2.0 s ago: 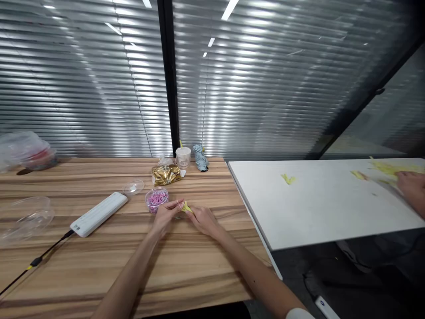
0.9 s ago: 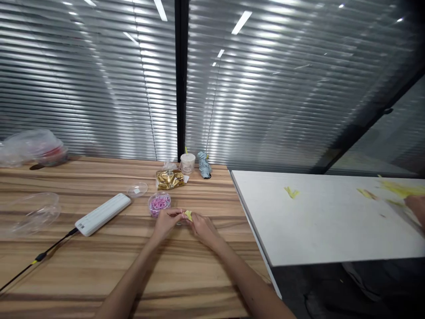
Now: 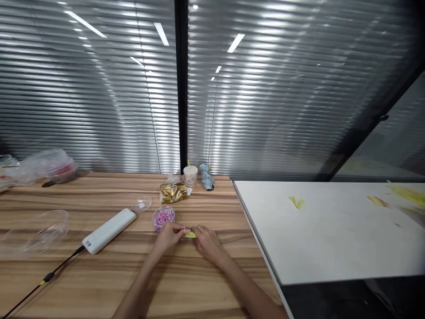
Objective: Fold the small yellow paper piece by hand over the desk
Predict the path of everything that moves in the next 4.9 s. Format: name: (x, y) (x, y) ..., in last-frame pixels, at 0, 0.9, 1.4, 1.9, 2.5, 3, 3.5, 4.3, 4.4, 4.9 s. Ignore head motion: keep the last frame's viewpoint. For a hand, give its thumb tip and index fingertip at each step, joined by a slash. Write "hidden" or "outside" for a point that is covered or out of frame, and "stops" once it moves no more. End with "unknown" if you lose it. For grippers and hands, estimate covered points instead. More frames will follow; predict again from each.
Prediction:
small yellow paper piece: (191, 234) (193, 234) (190, 229) (189, 232) (195, 228) (191, 233) (196, 231) (206, 219) (202, 224) (197, 233)
left hand: (190, 230)/(191, 232) (194, 230)/(194, 229) (189, 225)/(188, 223) (190, 228)/(188, 225) (194, 235)/(195, 221) (197, 238)/(198, 228) (197, 236)/(198, 231) (200, 234)/(203, 237) (194, 229)/(198, 232) (188, 228)/(190, 233)
right hand: (198, 238)/(190, 231) (193, 237)/(193, 233) (198, 234)/(193, 231) (192, 235)/(190, 228) (199, 230)/(192, 228) (195, 234)/(188, 235) (195, 231)/(193, 232) (206, 220)/(208, 221) (204, 223)/(205, 223) (201, 231)/(198, 233)

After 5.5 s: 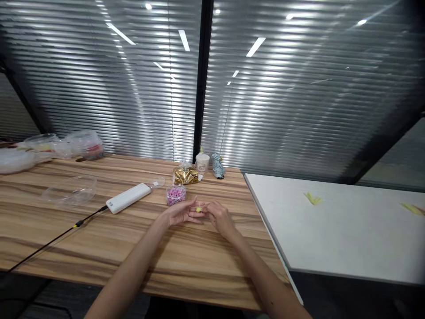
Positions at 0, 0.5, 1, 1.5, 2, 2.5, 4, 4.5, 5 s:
small yellow paper piece: (199, 209) (206, 206) (195, 207) (199, 208) (202, 200) (202, 201) (197, 203) (192, 196) (195, 200)
left hand: (197, 199)/(205, 205) (196, 196)/(202, 204) (200, 197)/(197, 207) (204, 202)/(202, 209) (205, 203)/(207, 206) (203, 203)/(199, 197) (199, 196)/(199, 196) (192, 192)/(191, 194) (196, 197)/(197, 197)
right hand: (208, 211)/(203, 214) (206, 204)/(205, 205) (199, 210)/(192, 211) (200, 210)/(196, 215) (205, 203)/(202, 212) (203, 205)/(201, 214) (202, 207)/(197, 205) (201, 207)/(196, 205) (199, 206)/(194, 209)

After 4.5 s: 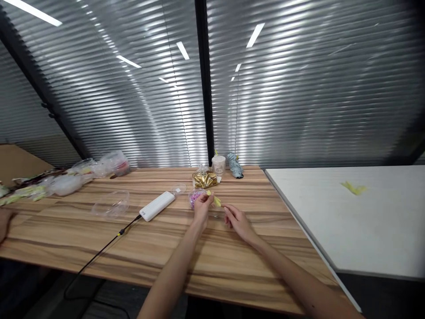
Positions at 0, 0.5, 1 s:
small yellow paper piece: (214, 198) (218, 202) (184, 185)
left hand: (214, 194)/(213, 196) (219, 199)/(219, 199) (184, 184)/(179, 186)

